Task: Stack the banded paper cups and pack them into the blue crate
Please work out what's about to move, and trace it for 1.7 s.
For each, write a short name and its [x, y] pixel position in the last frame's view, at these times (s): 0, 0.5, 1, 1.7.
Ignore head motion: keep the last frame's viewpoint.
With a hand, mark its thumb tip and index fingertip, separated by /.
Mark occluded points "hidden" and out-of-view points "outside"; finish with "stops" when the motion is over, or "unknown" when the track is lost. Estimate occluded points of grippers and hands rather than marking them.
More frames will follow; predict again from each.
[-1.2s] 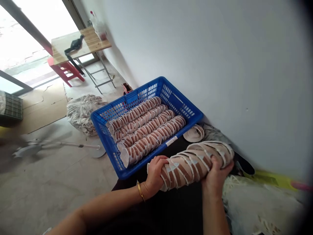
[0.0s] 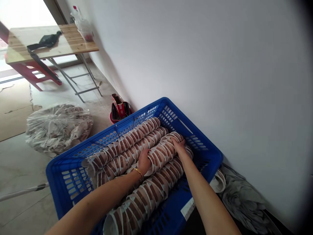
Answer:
right hand: [174, 138]/[178, 138] [163, 137]/[164, 133] [168, 138]/[166, 138] [166, 144]/[174, 143]

